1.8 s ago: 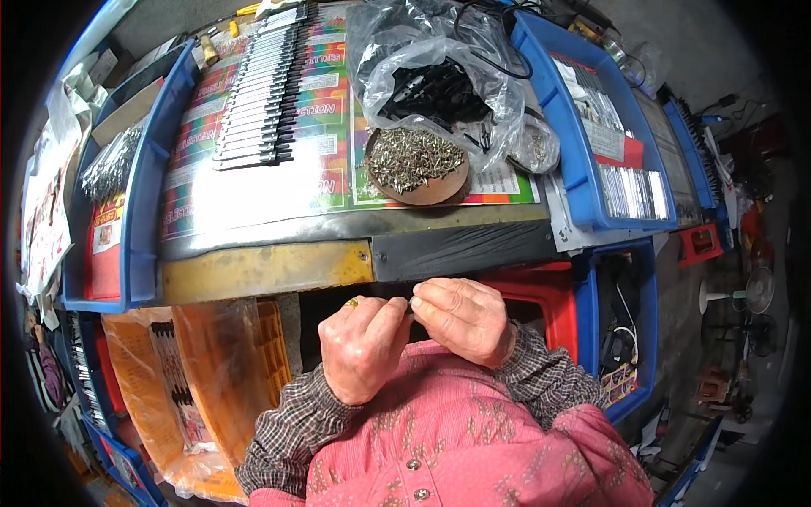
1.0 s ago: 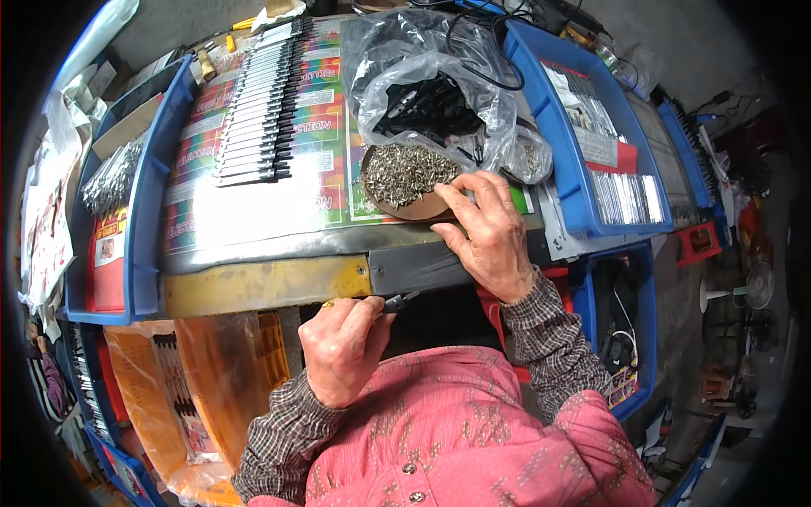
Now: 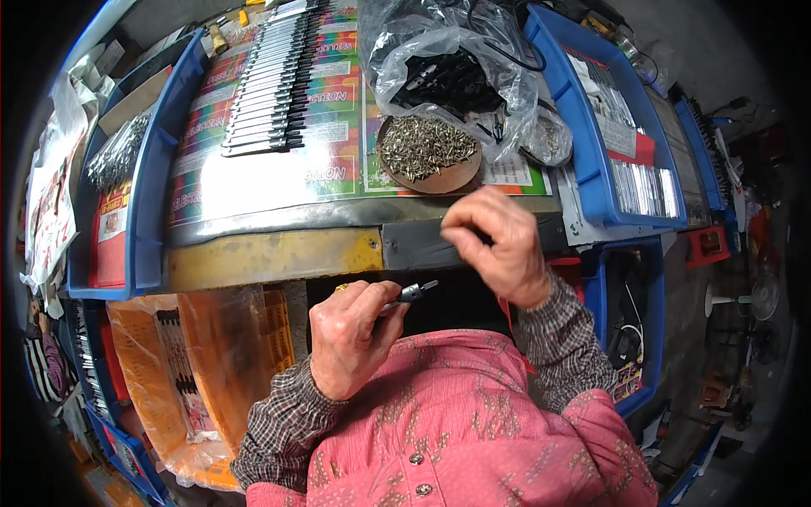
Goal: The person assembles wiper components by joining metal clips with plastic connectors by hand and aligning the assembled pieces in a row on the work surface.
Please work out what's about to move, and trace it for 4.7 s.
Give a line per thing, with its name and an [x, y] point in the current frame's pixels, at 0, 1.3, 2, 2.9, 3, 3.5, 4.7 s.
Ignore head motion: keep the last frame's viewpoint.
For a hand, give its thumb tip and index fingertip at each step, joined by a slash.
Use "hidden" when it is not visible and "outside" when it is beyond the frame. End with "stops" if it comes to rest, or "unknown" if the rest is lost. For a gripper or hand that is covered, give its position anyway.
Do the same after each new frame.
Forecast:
metal wiper clip with black connector: [408, 294] [409, 270] [276, 59] [302, 15] [303, 16] hidden hidden
left hand: [398, 303]/[393, 291] [388, 285]/[390, 269] [264, 71]/[270, 56] [292, 23]/[296, 19] [293, 22]/[301, 19] [292, 33]/[300, 24] [165, 96]/[161, 98]
right hand: [450, 230]/[455, 224] [442, 285]/[440, 266] [452, 255]/[454, 235] [454, 279]/[452, 259] [455, 280]/[452, 261] [454, 273]/[452, 256] [468, 228]/[467, 220]

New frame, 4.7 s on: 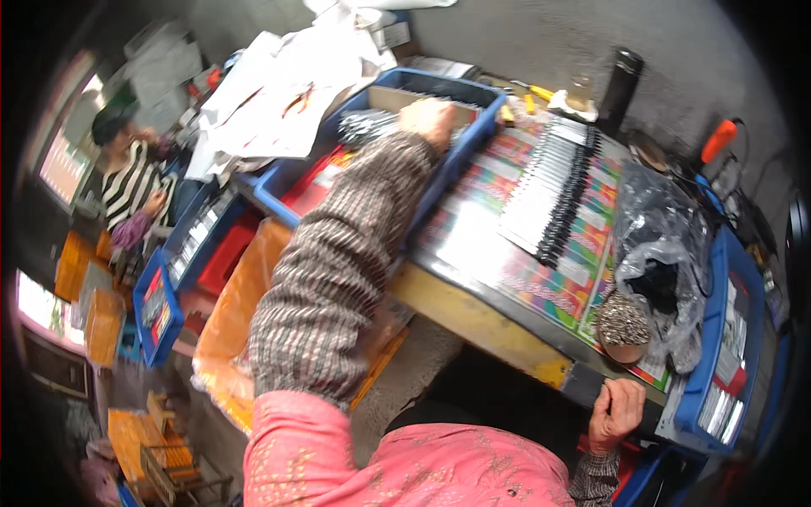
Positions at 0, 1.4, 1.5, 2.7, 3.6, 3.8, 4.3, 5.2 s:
thin silver metal strip: hidden [411, 118] [401, 129] hidden hidden hidden [555, 395] [568, 417]
silver metal channel strip: hidden hidden hidden hidden [722, 398] [728, 394] [644, 426] [576, 426]
left hand: [444, 126]/[438, 124] [400, 131]/[399, 131] [391, 144]/[390, 143] [359, 163]/[360, 161] [368, 173]/[373, 170] [410, 211]/[414, 202] [554, 391]/[565, 383] [567, 424]/[575, 416]
right hand: [605, 387]/[609, 381] [596, 387]/[604, 381] [597, 388]/[603, 381] [731, 392]/[733, 389] [719, 396]/[724, 397] [718, 401]/[722, 406] [637, 423]/[645, 415] [560, 433]/[591, 394]

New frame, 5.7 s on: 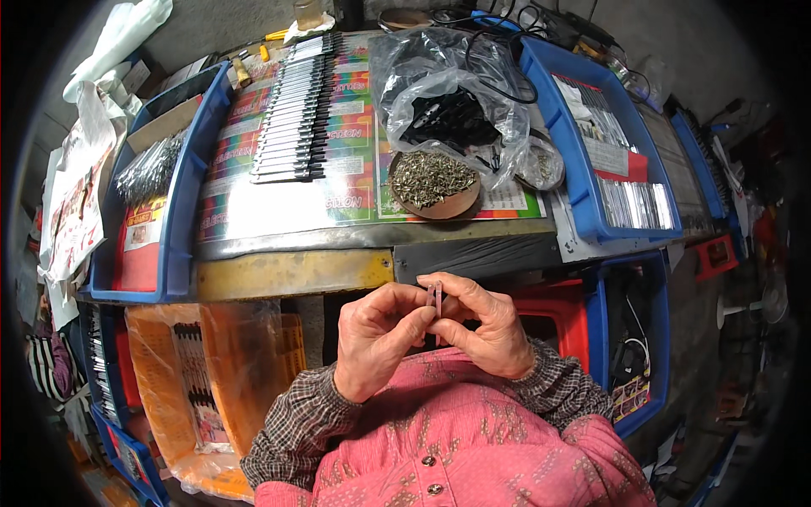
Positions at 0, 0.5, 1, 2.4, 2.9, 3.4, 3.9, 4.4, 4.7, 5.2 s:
thin silver metal strip: [430, 304] [428, 303] [427, 300] [433, 290] [408, 286] [407, 287] [411, 294] [414, 296] [416, 299] [425, 308]
silver metal channel strip: [438, 311] [436, 308] [435, 301] [437, 293] [410, 289] [410, 290] [414, 297] [417, 298] [418, 302] [427, 312]
black plastic connector: hidden hidden hidden hidden hidden [471, 153] [495, 164] [505, 205] [498, 209] [467, 269]
left hand: [428, 311]/[431, 300] [426, 311]/[432, 300] [427, 310]/[432, 299] [431, 301]/[430, 285] [409, 296]/[406, 283] [407, 297]/[404, 284] [411, 301]/[408, 292] [413, 305]/[411, 292] [416, 308]/[414, 295] [420, 316]/[422, 301]
right hand: [432, 326]/[424, 274] [430, 328]/[420, 277] [429, 327]/[419, 276] [455, 274]/[454, 269] [489, 156]/[486, 154] [484, 160]/[482, 155] [501, 176]/[499, 157] [506, 210]/[503, 189] [496, 217]/[494, 198] [465, 284]/[465, 252]

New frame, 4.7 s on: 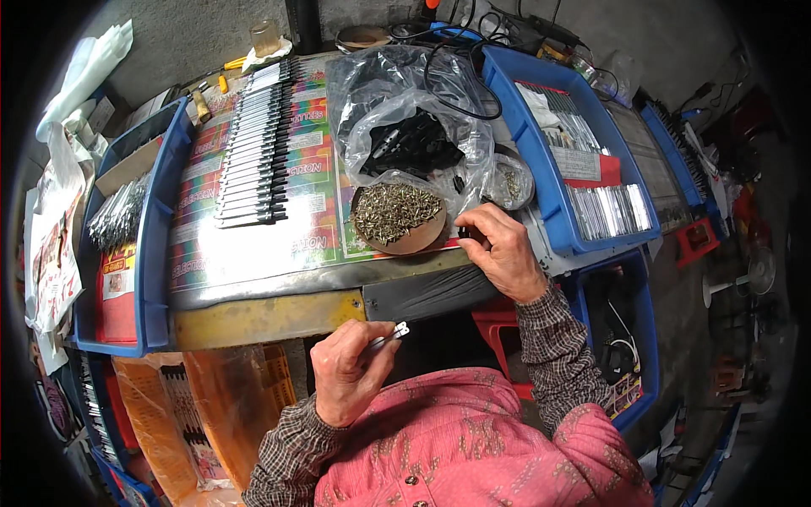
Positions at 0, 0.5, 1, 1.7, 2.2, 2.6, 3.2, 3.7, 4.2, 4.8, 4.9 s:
thin silver metal strip: [390, 335] [400, 343] [401, 358] [405, 370] [408, 375] [413, 377] [417, 377] [416, 375] [418, 366] [387, 343] [382, 343]
silver metal channel strip: [393, 337] [402, 347] [404, 361] [407, 372] [410, 377] [414, 378] [418, 379] [417, 377] [419, 367] [388, 346] [384, 345]
black plastic connector: [466, 233] [438, 302] [432, 344] [427, 358] [428, 365] [427, 370] [428, 374] [429, 370] [430, 363] [399, 340] [394, 338]
left hand: [391, 343]/[387, 332] [396, 351]/[396, 338] [401, 363]/[402, 351] [409, 373]/[409, 361] [417, 378]/[412, 367] [418, 384]/[413, 372] [416, 384]/[415, 371] [417, 382]/[414, 370] [417, 373]/[413, 362] [385, 349]/[379, 341] [381, 350]/[376, 340]
right hand: [465, 241]/[462, 222] [438, 316]/[434, 285] [433, 353]/[430, 330] [428, 362]/[424, 348] [427, 375]/[421, 353] [426, 378]/[423, 362] [426, 377]/[421, 366] [428, 374]/[424, 363] [428, 368]/[425, 353] [440, 254]/[439, 216] [436, 251]/[438, 209]

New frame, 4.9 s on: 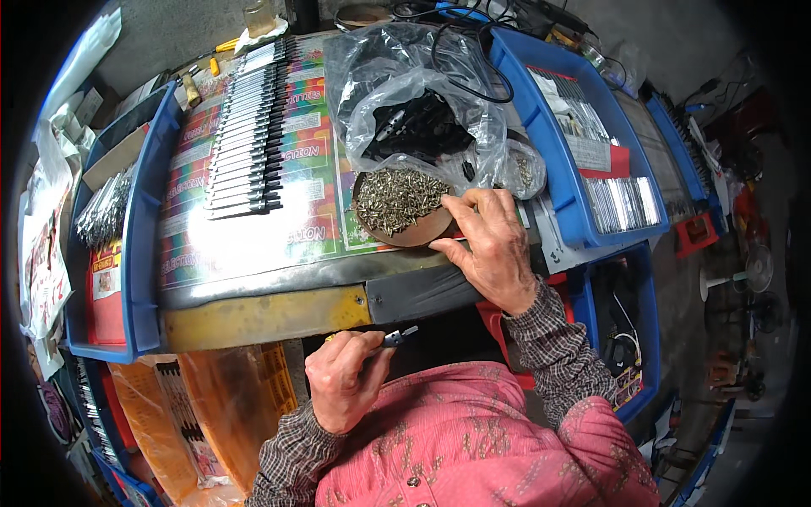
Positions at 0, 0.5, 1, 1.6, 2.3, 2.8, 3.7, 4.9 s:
thin silver metal strip: [387, 341] [390, 344] [393, 347] [404, 354] [397, 345] [392, 339] [386, 339] hidden
silver metal channel strip: [388, 343] [391, 346] [395, 349] [405, 355] [398, 347] [394, 341] [387, 342] hidden
black plastic connector: [399, 336] [402, 338] [406, 341] [410, 351] [405, 353] [404, 333] [399, 333] [399, 344]
left hand: [385, 348]/[379, 339] [387, 349]/[381, 342] [391, 351]/[385, 343] [405, 362]/[399, 350] [399, 360]/[398, 346] [388, 346]/[384, 335] [381, 346]/[376, 336] [388, 356]/[388, 341]
right hand: [443, 242]/[447, 198] [436, 245]/[440, 215] [434, 246]/[437, 240] [416, 345]/[421, 337] [417, 357]/[415, 348] [426, 254]/[422, 220] [421, 242]/[425, 235] [411, 349]/[408, 341]

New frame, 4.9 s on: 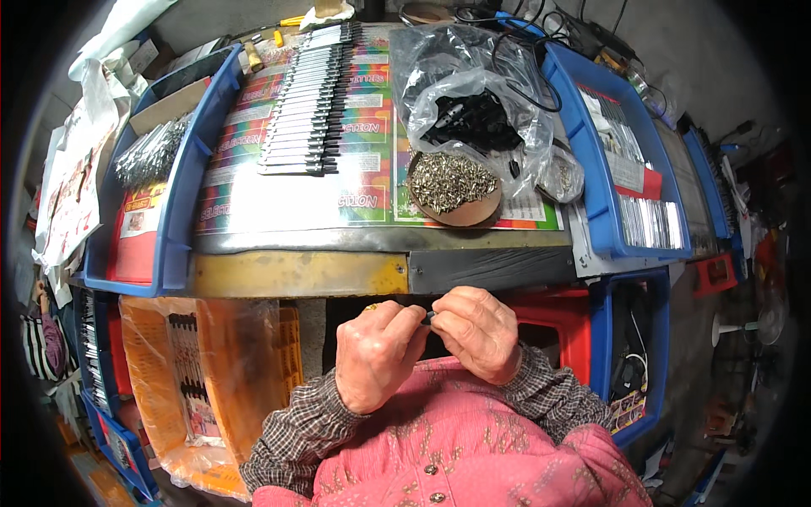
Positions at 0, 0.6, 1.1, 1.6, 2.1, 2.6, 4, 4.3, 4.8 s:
thin silver metal strip: hidden hidden [429, 313] [348, 173] [301, 88] hidden hidden hidden hidden
silver metal channel strip: hidden hidden [430, 315] [349, 174] [302, 89] hidden hidden hidden hidden
black plastic connector: [428, 318] [426, 311] [439, 309] [391, 248] [311, 84] hidden hidden hidden hidden
left hand: [415, 330]/[419, 314] [411, 321]/[415, 306] [420, 322]/[421, 309] [376, 259]/[376, 243] [295, 93]/[298, 82] [320, 57]/[324, 51] [289, 128]/[294, 121] [167, 186]/[164, 185] [185, 215]/[177, 218]
right hand: [439, 326]/[440, 315] [443, 328]/[435, 310] [444, 308]/[442, 291] [455, 285]/[460, 262] [454, 290]/[458, 271] [457, 304]/[461, 288] [463, 297]/[465, 284] [465, 279]/[466, 273] [468, 270]/[468, 266]

